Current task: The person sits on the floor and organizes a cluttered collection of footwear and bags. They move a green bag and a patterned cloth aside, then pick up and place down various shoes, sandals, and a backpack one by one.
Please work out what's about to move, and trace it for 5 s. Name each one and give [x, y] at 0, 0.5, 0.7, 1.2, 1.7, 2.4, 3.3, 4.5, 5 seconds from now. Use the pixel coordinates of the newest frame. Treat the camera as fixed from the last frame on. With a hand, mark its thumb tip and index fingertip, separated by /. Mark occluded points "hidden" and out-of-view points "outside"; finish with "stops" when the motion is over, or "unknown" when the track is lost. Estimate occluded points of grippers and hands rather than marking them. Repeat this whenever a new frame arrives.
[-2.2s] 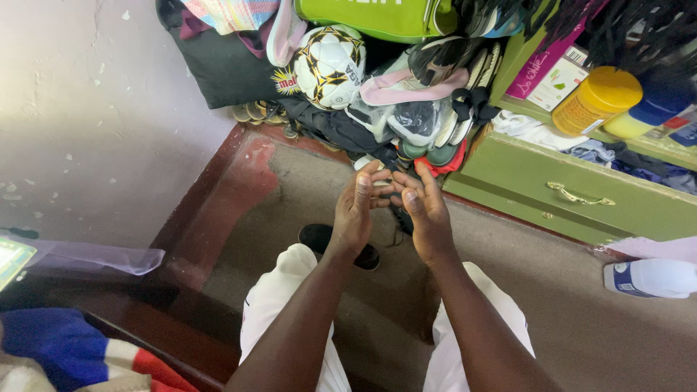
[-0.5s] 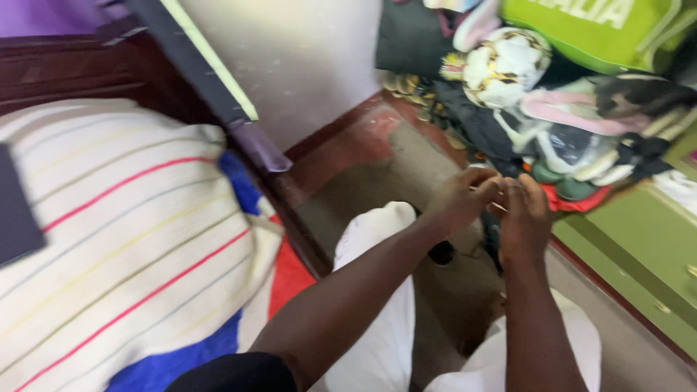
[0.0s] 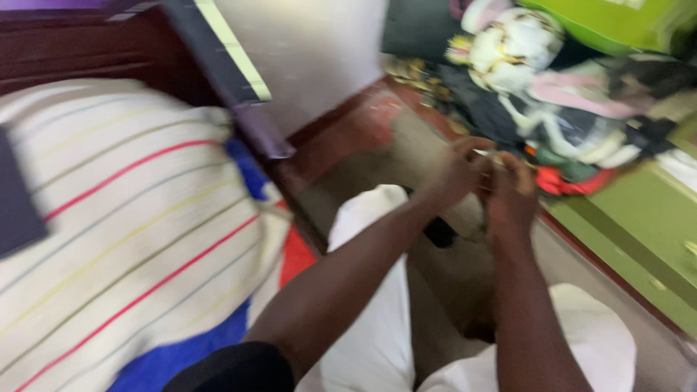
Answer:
green Italia bag: [615, 20] [615, 20] [615, 20] [615, 20] outside outside outside [591, 287] [590, 348]
left hand: [491, 156]/[493, 148] [486, 114]/[487, 107] [486, 102]/[485, 99] [481, 88]/[481, 84] [479, 96]/[481, 89] [485, 88]/[483, 87] [507, 42]/[527, 42] [531, 238]/[513, 255] [493, 214]/[503, 203]
right hand: [500, 163]/[494, 158] [501, 180]/[499, 181] [514, 151]/[517, 148] outside outside [592, 0]/[626, 4] outside [638, 282]/[644, 263] [565, 336]/[572, 325]

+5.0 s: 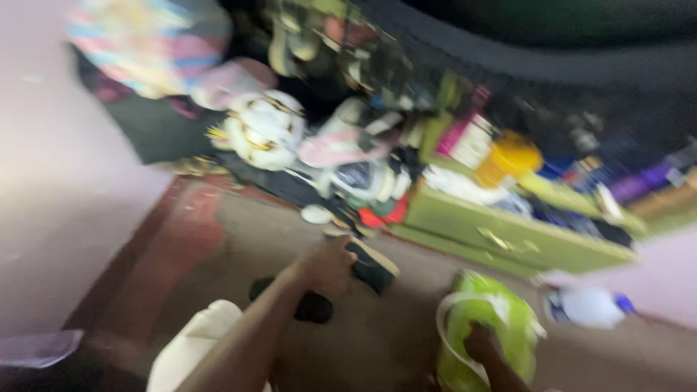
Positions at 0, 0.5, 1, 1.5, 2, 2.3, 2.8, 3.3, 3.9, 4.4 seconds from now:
green Italia bag: [485, 332] hidden hidden hidden hidden hidden hidden hidden hidden [489, 346]
pink and blue striped woven bag: [147, 44] [147, 44] [161, 32] [140, 31] [137, 38] [112, 39] [160, 106] [166, 138] [248, 250] [273, 279]
black duffel bag with maroon straps: [158, 125] [158, 125] [158, 125] [158, 125] [158, 125] [123, 132] [93, 130] [84, 132] [165, 230] [167, 230]
left hand: [346, 277]/[351, 259] [221, 184]/[210, 169] [214, 168]/[201, 152] [202, 162]/[187, 152] [137, 150]/[145, 154] [105, 142]/[136, 143] [111, 140]/[141, 133] [93, 155]/[135, 139] [231, 242]/[241, 231] [244, 304]/[273, 291]
right hand: [466, 332]/[465, 316] [215, 119]/[236, 114] [171, 20]/outside outside [172, 13]/[180, 7] [170, 51]/[165, 28] [218, 166]/[223, 147] [181, 142]/[201, 119] [288, 264]/[294, 251] [287, 272]/[298, 266]

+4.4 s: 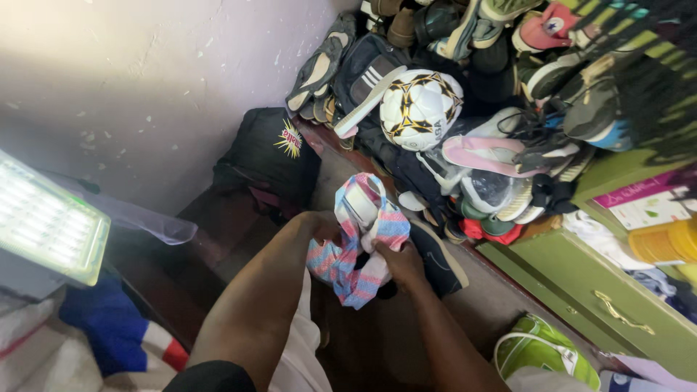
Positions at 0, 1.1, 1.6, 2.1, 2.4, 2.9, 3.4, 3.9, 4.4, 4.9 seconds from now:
pink and blue striped woven bag: [357, 242] [540, 340] [512, 351] [525, 320] [548, 294] stops
black duffel bag with maroon straps: [270, 158] [270, 158] [270, 158] [270, 158] [270, 158] [270, 158] [272, 161] [283, 158] [345, 255] [367, 248]
left hand: [319, 251]/[347, 250] [492, 297]/[485, 292] [459, 325]/[470, 321] [429, 243]/[428, 217] [378, 224]/[371, 203] [304, 163]/[292, 149] [304, 173]/[301, 158] [289, 195]/[284, 178] [289, 214]/[293, 234] [305, 232]/[340, 226]
right hand: [377, 243]/[385, 241] [594, 342]/[596, 335] [565, 350]/[565, 349] [557, 281]/[558, 269] [427, 213]/[430, 198] [333, 196]/[334, 191] [268, 188]/[290, 187] [291, 169]/[311, 171] [343, 206]/[366, 217] [412, 185]/[431, 207]

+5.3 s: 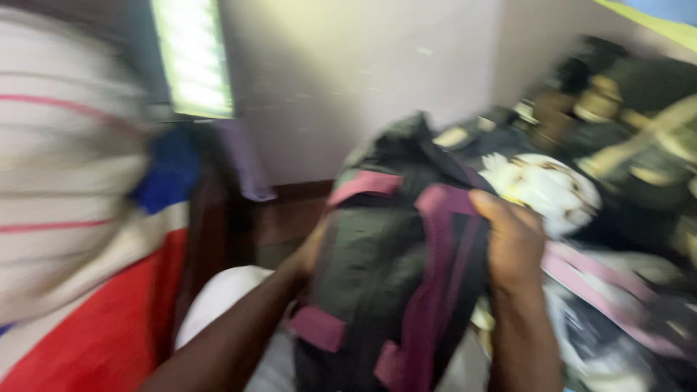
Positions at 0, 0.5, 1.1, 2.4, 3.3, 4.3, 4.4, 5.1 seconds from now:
black duffel bag with maroon straps: [394, 261] [462, 273] outside hidden outside outside outside hidden
white and gold soccer ball: [544, 196] [544, 196] [544, 196] [544, 196] [617, 270] outside stops
left hand: [341, 216]/[369, 227] [380, 226]/[400, 244] outside [541, 237]/[558, 239] [576, 266]/[590, 236] [623, 388]/outside [609, 365]/[635, 372] [524, 265]/[534, 263]
right hand: [486, 199]/[472, 207] [629, 247]/[596, 258] unknown

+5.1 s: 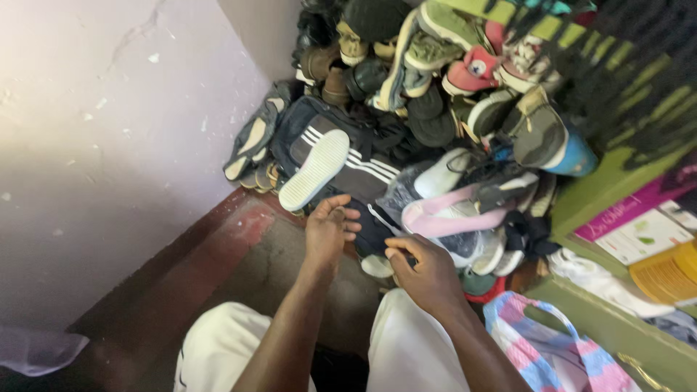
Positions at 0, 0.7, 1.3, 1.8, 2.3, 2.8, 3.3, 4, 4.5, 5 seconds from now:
bright blue running shoe: [550, 139] [550, 139] [519, 146] [534, 132] [301, 257] [250, 263] stops
dark blue and black running shoe: [504, 187] [504, 187] [504, 187] [469, 192] [245, 273] [209, 286] [214, 288] [207, 295] stops
black shoe: hidden hidden hidden hidden [316, 377] [316, 377] [316, 377] [316, 366] [279, 360] [176, 350]
black shoe with tan sole: hidden hidden hidden hidden hidden hidden [391, 305] [370, 341] [294, 302] [254, 314]
left hand: [340, 209]/[348, 199] [390, 213]/[392, 204] [485, 233]/[462, 183] [437, 221]/[449, 195] [244, 290]/[238, 257] [223, 311]/[232, 297] [240, 293]/[259, 272] [331, 367]/[320, 342] [267, 340]/[264, 342] [187, 332]/[183, 329]
right hand: [389, 253]/[390, 241] [521, 206]/[536, 200] [524, 143]/[558, 138] [549, 153]/[562, 154] [337, 283]/[337, 259] [293, 319]/[288, 290] [347, 331]/[348, 326] [336, 305]/[336, 295] [312, 282]/[317, 253] [289, 301]/[293, 285]

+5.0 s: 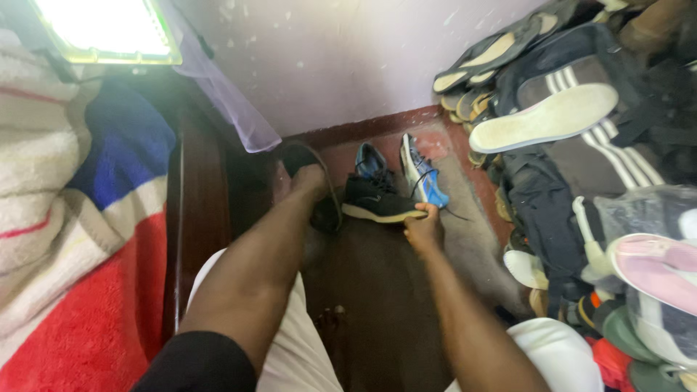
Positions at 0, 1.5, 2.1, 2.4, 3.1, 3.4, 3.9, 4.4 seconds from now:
black shoe: [311, 187] [289, 158] stops
black shoe with tan sole: [381, 203] [333, 164] stops
pink slip-on shoe: [659, 270] [659, 270] [569, 238] [564, 208] [550, 164] [539, 148] [531, 150] [508, 171]
shoes in clear plastic bag: [648, 234] [648, 234] [648, 234] [648, 234] [658, 246] [658, 233] [640, 236] [620, 212]
left hand: [323, 181]/[320, 177] [522, 162]/[533, 153] [607, 240]/[594, 244] [587, 212]/[590, 209] [565, 170]/[565, 166] [556, 153]/[562, 149] [536, 153]/[536, 153] [499, 167]/[493, 161]
right hand: [410, 214]/[420, 204] [583, 248]/[592, 233] [567, 286]/[563, 281] [677, 333]/[687, 324] [613, 282]/[659, 270] [683, 293]/outside outside [664, 271]/[688, 274]

